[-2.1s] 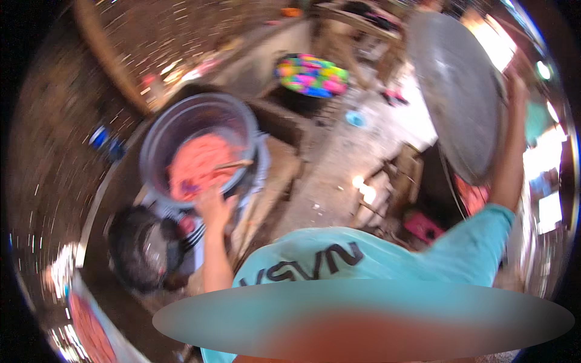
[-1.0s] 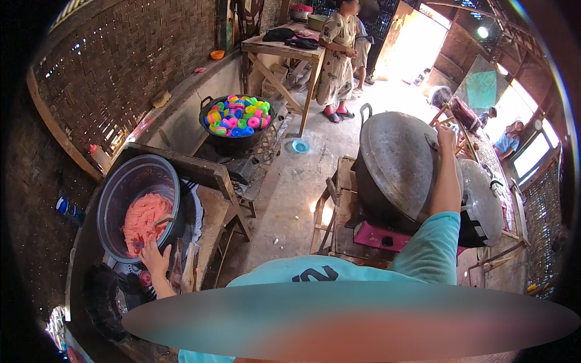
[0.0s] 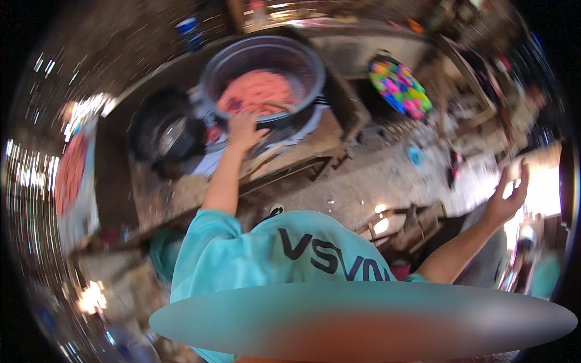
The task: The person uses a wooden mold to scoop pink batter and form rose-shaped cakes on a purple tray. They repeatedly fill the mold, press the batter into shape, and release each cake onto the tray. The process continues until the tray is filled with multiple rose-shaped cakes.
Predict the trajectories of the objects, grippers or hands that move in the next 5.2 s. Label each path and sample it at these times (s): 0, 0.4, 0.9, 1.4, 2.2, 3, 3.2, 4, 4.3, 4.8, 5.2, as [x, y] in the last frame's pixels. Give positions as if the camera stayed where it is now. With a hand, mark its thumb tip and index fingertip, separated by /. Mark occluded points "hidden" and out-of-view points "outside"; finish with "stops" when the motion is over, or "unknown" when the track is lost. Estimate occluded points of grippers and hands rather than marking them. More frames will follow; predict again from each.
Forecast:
round pink-purple liner sheet: hidden hidden [117, 231] [117, 231] [117, 231] [117, 231] [114, 229] [118, 235] [125, 243] [117, 250] [88, 271]
left hand: [265, 131]/[259, 111] [259, 229]/[257, 215] [87, 258]/[87, 256] [74, 204]/[77, 202] [76, 220]/[80, 223] [90, 248]/[97, 249] [116, 233]/[116, 239] [114, 244]/[119, 242] [112, 247]/[114, 244] [93, 255]/[93, 252] [76, 279]/[75, 275]
right hand: [508, 166]/[522, 161] [345, 156]/[349, 154] [237, 191]/[236, 186] [202, 184]/[204, 179] [160, 180]/[161, 175] [153, 182]/[154, 179] [151, 181]/[151, 177] [152, 191]/[152, 186] [165, 196]/[166, 190] [256, 213]/[258, 217] [254, 189]/[251, 188]

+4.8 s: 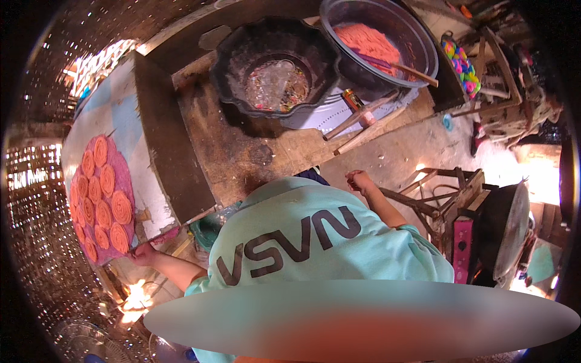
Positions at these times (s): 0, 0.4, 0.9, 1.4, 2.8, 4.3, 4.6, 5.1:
round pink-purple liner sheet: [162, 240] [126, 280] [83, 329] [37, 193] [192, 52] [265, 76] [275, 75] [278, 74]
round bamboo lattice tray: hidden hidden [352, 147] [406, 184] [271, 83] stops
wooden plunger with white cylinder: [370, 129] [370, 129] [370, 129] [370, 129] [370, 129] [370, 129] [370, 129] [358, 130]
left hand: [126, 254]/[125, 250] [110, 295]/[107, 290] [83, 324]/[80, 323] [50, 225]/[47, 221] [107, 40]/[124, 18] [220, 98]/[200, 86] [218, 98]/[196, 85] [225, 90]/[208, 76]
right hand: [344, 172]/[345, 176] [325, 146]/[320, 144] [339, 148]/[341, 145] [422, 225]/[420, 223] [334, 65]/[306, 69] [329, 70]/[323, 50] [382, 101]/[378, 89] [382, 139]/[379, 109]

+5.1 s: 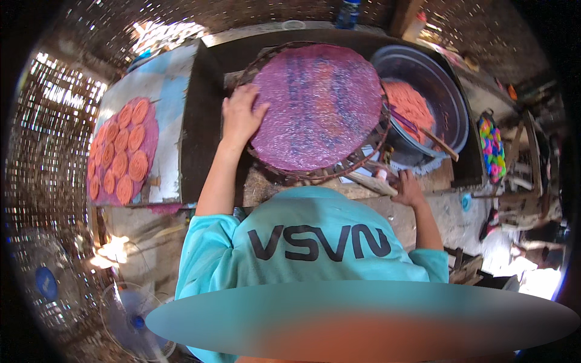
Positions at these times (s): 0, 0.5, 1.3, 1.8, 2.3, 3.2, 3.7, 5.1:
round pink-purple liner sheet: [316, 108] [315, 106] [304, 104] stops
wooden press mold with metal barrel: [372, 170] [427, 180] [294, 133] [260, 130] [204, 150] [268, 129] [345, 113] [345, 106]
wooden plunger with white cylinder: [374, 184] [452, 184] [377, 108] [367, 102] [357, 118] [373, 144] [381, 130] [395, 109]
left hand: [266, 106]/[257, 88] [283, 105]/[274, 84] [272, 36]/[312, 31] [246, 37]/[281, 30] [215, 36]/[260, 27] [234, 41]/[276, 43] [351, 114]/[355, 111] [300, 60]/[329, 66]
right hand: [394, 200]/[401, 171] [439, 238]/[435, 207] [401, 130]/[371, 143] [392, 138]/[379, 142] [389, 169]/[379, 162] [400, 203]/[394, 178] [399, 183]/[391, 161] [416, 133]/[383, 144]

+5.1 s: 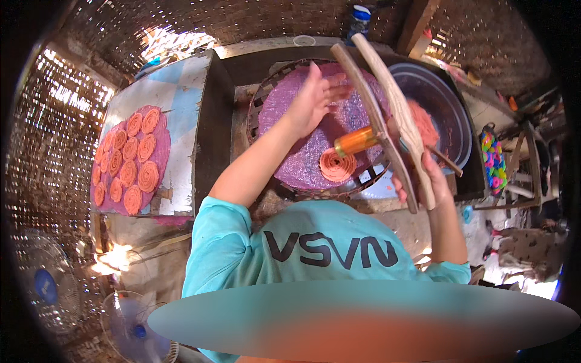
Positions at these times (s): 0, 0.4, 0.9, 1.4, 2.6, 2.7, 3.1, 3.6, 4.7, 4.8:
wooden press mold with metal barrel: [378, 132] [373, 102] [400, 143] [388, 131] [230, 95] [214, 109] [186, 140] [153, 163] [274, 116] [315, 104]
wooden plunger with white cylinder: [406, 127] [394, 90] [447, 183] [462, 173] [300, 77] [277, 84] [237, 101] [162, 126] [359, 134] [388, 132]
purple plastic scraper: hidden hidden hidden hidden [406, 130] [405, 125] [396, 90] [396, 96] stops
wooden spatula: [444, 159] [444, 159] [444, 159] [444, 159] [444, 159] [444, 156] [442, 147] [440, 136] [448, 135] [460, 120]
left hand: [319, 77]/[345, 84] [369, 119]/[367, 100] [380, 144]/[379, 130] [371, 139]/[365, 133] [212, 102]/[238, 83] [194, 118]/[219, 97] [167, 150]/[187, 125] [139, 185]/[146, 150] [270, 121]/[289, 85] [324, 105]/[329, 77]
right hand: [427, 151]/[395, 160] [413, 132]/[387, 136] [424, 169]/[432, 158] [473, 145]/[491, 112] [404, 142]/[409, 140] [405, 132]/[407, 138] [384, 81]/[383, 79] [436, 149]/[440, 143] [446, 136]/[447, 140] [464, 135]/[459, 135]

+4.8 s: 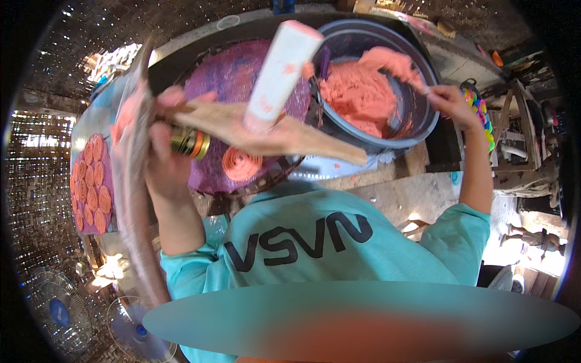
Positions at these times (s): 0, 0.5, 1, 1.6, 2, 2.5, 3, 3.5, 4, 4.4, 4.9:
wooden press mold with metal barrel: [141, 136] [217, 93] [352, 134] [334, 131] [344, 122] [344, 130] [353, 101] [355, 97] [332, 82] [238, 83] [155, 145]
wooden plunger with white cylinder: [261, 125] [313, 116] [383, 165] [375, 156] [371, 152] [325, 157] [387, 126] [385, 123] [357, 127] [308, 131] [268, 148]
wooden spatula: [413, 80] [458, 119] [430, 150] [467, 187] [464, 149] [459, 163] [430, 104] [409, 92] [412, 100] [423, 100] [361, 216]
left hand: [144, 136]/[163, 91] [275, 61]/[260, 39] [371, 154]/[369, 107] [354, 142]/[353, 103] [354, 136]/[351, 101] [358, 144]/[352, 105] [361, 103]/[355, 72] [355, 98]/[348, 72] [343, 93]/[344, 73] [283, 98]/[271, 55] [178, 146]/[161, 86]
right hand: [429, 99]/[424, 99] [475, 138]/[447, 132] [456, 166]/[444, 149] [399, 165]/[402, 158] [478, 162]/[494, 160] [409, 160]/[405, 149] [433, 128]/[445, 128] [412, 110]/[423, 109] [413, 120]/[422, 118] [427, 118]/[434, 120] [321, 172]/[257, 128]

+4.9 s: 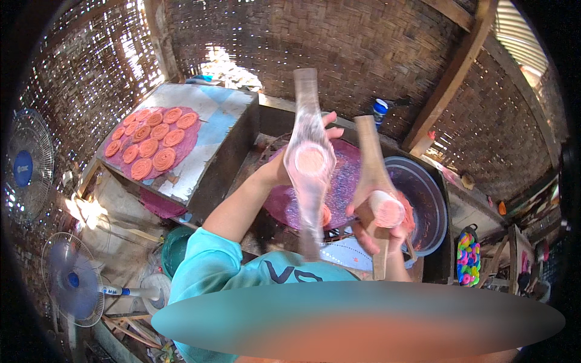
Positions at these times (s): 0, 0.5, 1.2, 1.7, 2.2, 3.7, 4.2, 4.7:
wooden press mold with metal barrel: [310, 162] [292, 165] [299, 167] [310, 179] [303, 177] [287, 174] [302, 162] [307, 158]
wooden plunger with white cylinder: [378, 201] [353, 176] [331, 166] [346, 154] [329, 158] [315, 165] [329, 172] [332, 171]
left hand: [330, 172]/[340, 136] [303, 189]/[305, 167] [311, 178]/[311, 165] [276, 126]/[308, 65] [263, 112]/[291, 105] [233, 117]/[256, 106] [262, 101]/[306, 100] [300, 160]/[309, 172]
right hand: [402, 218]/[373, 191] [338, 207]/[365, 147] [330, 209]/[332, 167] [387, 200]/[333, 200] [358, 183]/[330, 190] [364, 223]/[344, 205] [353, 221]/[350, 195] [340, 210]/[340, 187]

